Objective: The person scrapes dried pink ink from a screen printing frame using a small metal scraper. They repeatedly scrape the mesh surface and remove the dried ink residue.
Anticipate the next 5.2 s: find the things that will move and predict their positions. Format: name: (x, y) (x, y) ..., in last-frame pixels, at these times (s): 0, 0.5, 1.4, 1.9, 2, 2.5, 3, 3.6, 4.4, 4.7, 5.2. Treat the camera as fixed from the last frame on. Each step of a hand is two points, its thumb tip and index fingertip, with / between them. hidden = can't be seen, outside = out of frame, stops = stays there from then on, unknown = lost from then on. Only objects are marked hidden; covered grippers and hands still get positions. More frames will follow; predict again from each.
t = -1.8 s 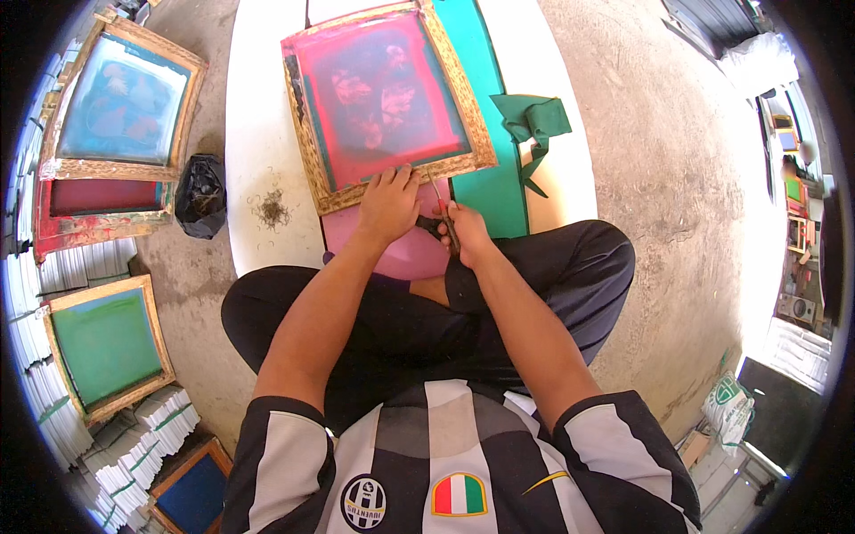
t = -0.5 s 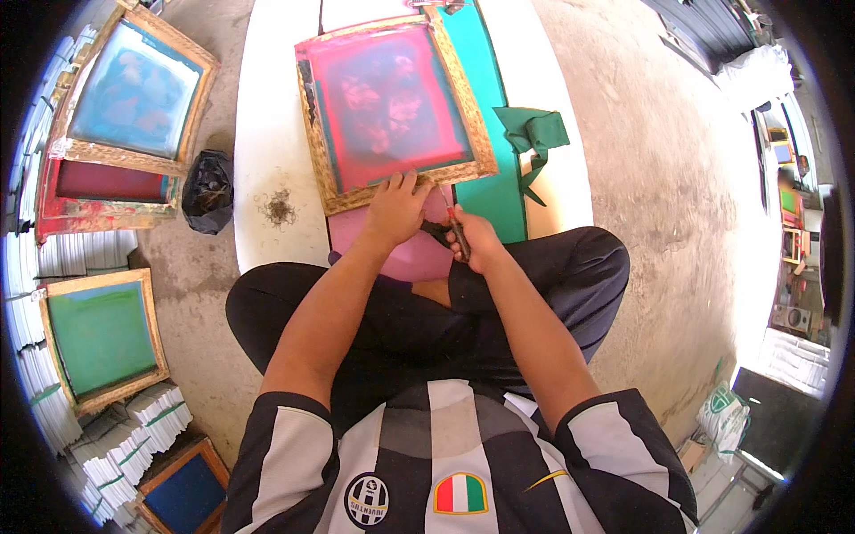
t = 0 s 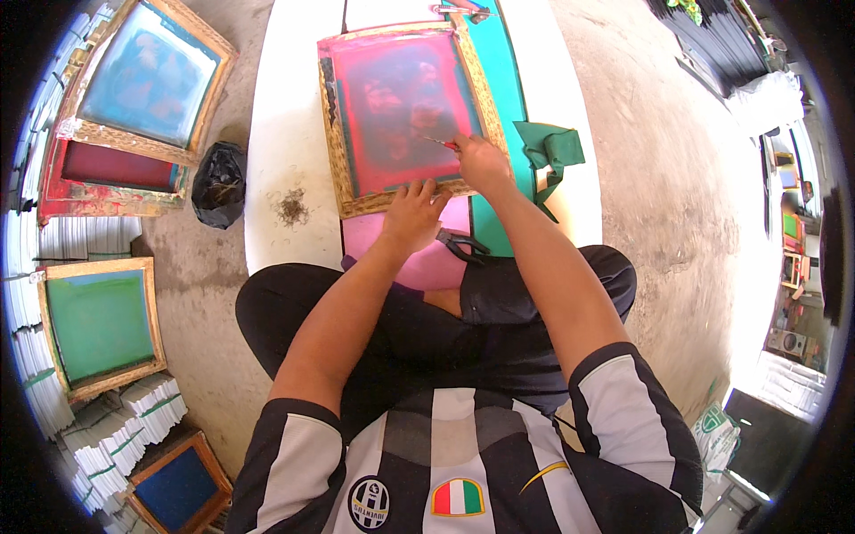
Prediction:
black pliers: (461, 244) (461, 244) (460, 245) (460, 238) (460, 236) (462, 234) (456, 228) (436, 233) (452, 229) (459, 225) (455, 220)
left hand: (435, 219)/(447, 191) (434, 219)/(441, 193) (419, 209)/(411, 181) (420, 211)/(411, 182) (421, 211)/(411, 183) (420, 210)/(413, 182) (420, 210)/(412, 183) (422, 189)/(412, 186) (313, 198)/(310, 195) (302, 206)/(298, 199) (336, 196)/(330, 194)
right hand: (461, 153)/(460, 147) (465, 182)/(470, 177) (452, 218)/(447, 225) (451, 212)/(444, 218) (452, 211)/(444, 217) (453, 209)/(445, 215) (442, 215)/(443, 221) (426, 231)/(435, 227) (450, 228)/(453, 227) (460, 225)/(463, 223) (458, 222)/(460, 217)

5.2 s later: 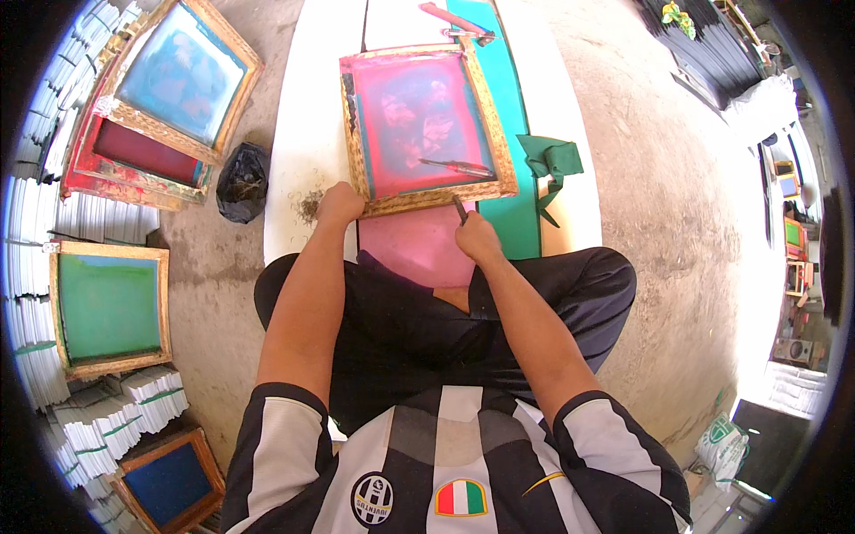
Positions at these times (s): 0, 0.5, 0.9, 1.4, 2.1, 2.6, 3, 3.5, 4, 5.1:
black pliers: (464, 218) (463, 218) (446, 233) (431, 237) (458, 225) (461, 219) (460, 220) (459, 219) (459, 231) (465, 226)
left hand: (353, 200)/(347, 199) (351, 200)/(347, 199) (385, 199)/(385, 193) (406, 209)/(400, 210) (320, 206)/(317, 202) (350, 194)/(345, 196) (354, 190)/(345, 195) (353, 191)/(345, 197) (377, 184)/(371, 176) (312, 204)/(312, 202)
right hand: (466, 227)/(468, 224) (466, 228)/(466, 210) (438, 235)/(437, 234) (419, 238)/(420, 238) (450, 225)/(456, 231) (463, 227)/(464, 223) (462, 228)/(462, 226) (462, 227)/(458, 220) (450, 236)/(449, 233) (454, 222)/(458, 232)

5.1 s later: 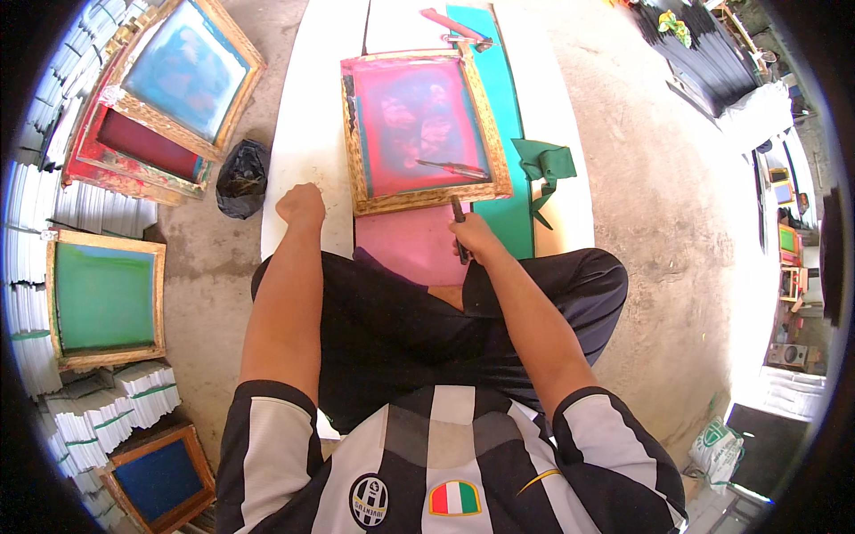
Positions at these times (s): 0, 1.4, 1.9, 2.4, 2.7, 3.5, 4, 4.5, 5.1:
black pliers: (460, 227) (468, 214) (465, 216) (426, 236) (425, 240) (467, 220) (460, 217) (456, 214) (439, 224)
left hand: (310, 202)/(310, 201) (348, 206)/(346, 204) (346, 204)/(341, 201) (400, 212)/(402, 208) (388, 207)/(388, 206) (313, 208)/(312, 204) (321, 201)/(313, 198) (358, 189)/(345, 189) (408, 212)/(409, 202)
right hand: (449, 222)/(453, 233) (470, 219)/(475, 221) (459, 219)/(459, 220) (419, 244)/(416, 242) (414, 238)/(415, 240) (453, 217)/(460, 221) (455, 220)/(461, 221) (451, 219)/(459, 208) (434, 227)/(442, 227)

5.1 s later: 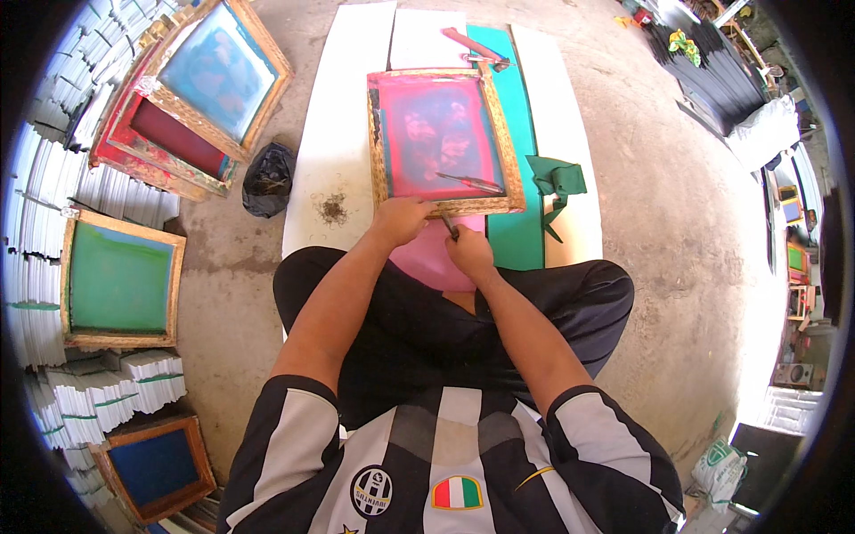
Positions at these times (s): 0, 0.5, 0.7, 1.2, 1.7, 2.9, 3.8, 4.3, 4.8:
black pliers: (454, 235) (457, 249) (480, 239) (483, 234) (478, 234) (423, 237) (469, 238) (479, 235) (471, 227)
left hand: (425, 222)/(427, 212) (418, 217)/(417, 216) (397, 212)/(398, 210) (339, 212)/(336, 209) (341, 212)/(337, 209) (398, 211)/(400, 208) (335, 210)/(336, 206) (371, 214)/(369, 210) (373, 215)/(372, 212)
right hand: (450, 237)/(457, 238) (448, 247)/(447, 245) (469, 235)/(471, 237) (473, 231)/(475, 237) (471, 234)/(475, 240) (417, 246)/(424, 250) (457, 237)/(463, 243) (467, 231)/(471, 237) (465, 230)/(478, 230)

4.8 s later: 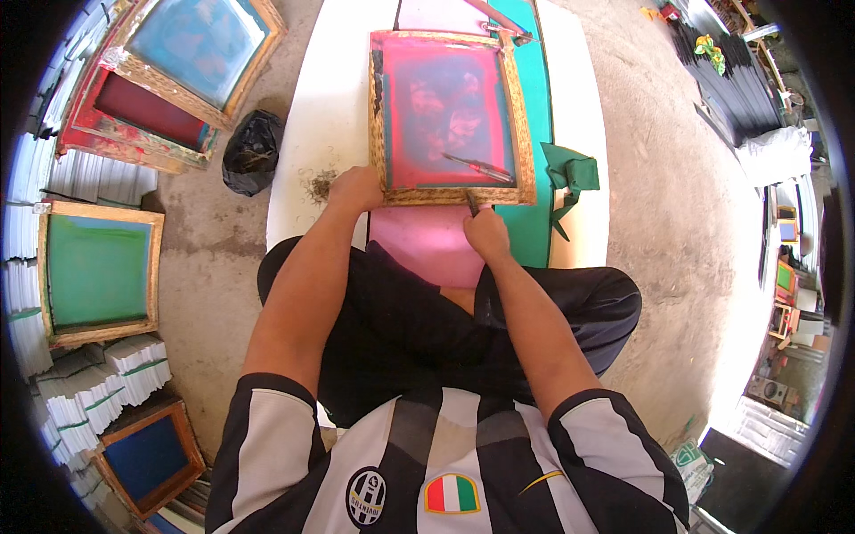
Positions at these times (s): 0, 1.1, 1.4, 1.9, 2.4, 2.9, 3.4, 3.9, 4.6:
black pliers: (474, 211) (417, 232) (460, 226) (470, 224) (481, 228) (483, 229) (478, 229) (468, 228) (483, 219)
left hand: (368, 192)/(367, 188) (383, 189)/(382, 187) (324, 182)/(321, 173) (357, 195)/(356, 191) (392, 182)/(385, 179) (455, 180)/(455, 180) (454, 180)/(459, 177) (410, 166)/(406, 156) (399, 194)/(400, 187)
right hand: (468, 215)/(481, 215) (408, 231)/(410, 233) (449, 214)/(444, 222) (461, 209)/(453, 218) (474, 216)/(464, 223) (476, 218)/(468, 223) (471, 217)/(465, 227) (459, 226)/(457, 227) (470, 216)/(475, 221)

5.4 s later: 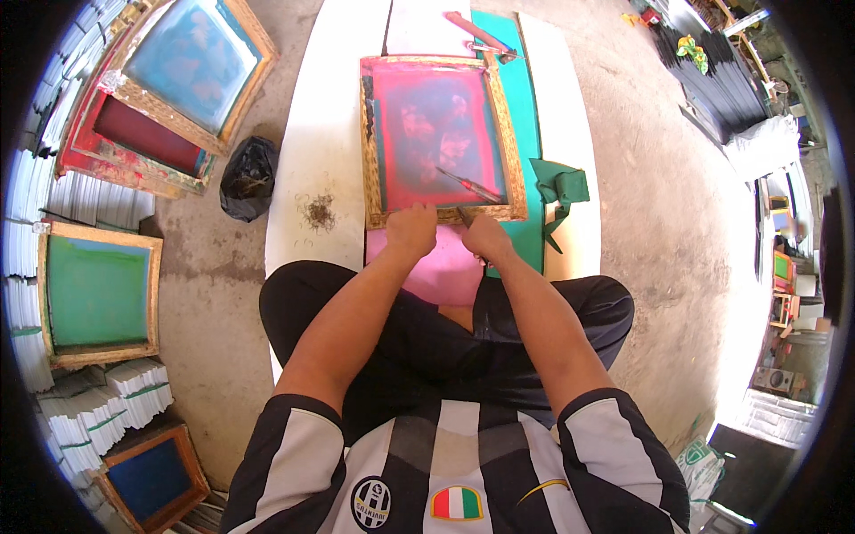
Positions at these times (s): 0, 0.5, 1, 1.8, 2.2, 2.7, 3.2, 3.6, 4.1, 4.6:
black pliers: (469, 226) (459, 249) (462, 253) (481, 242) (475, 240) (462, 243) (425, 258) (452, 254) (470, 246) (468, 244)
left hand: (428, 231)/(422, 215) (434, 225)/(433, 219) (400, 220)/(399, 219) (328, 222)/(327, 217) (343, 228)/(338, 219) (362, 228)/(358, 222) (402, 227)/(398, 224) (369, 217)/(366, 214) (338, 216)/(338, 211) (334, 217)/(333, 211)
right hand: (470, 234)/(473, 241) (451, 258)/(456, 261) (453, 252)/(455, 253) (470, 244)/(472, 246) (462, 241)/(468, 244) (452, 242)/(453, 247) (415, 262)/(417, 265) (441, 252)/(439, 253) (458, 245)/(463, 249) (459, 244)/(463, 250)

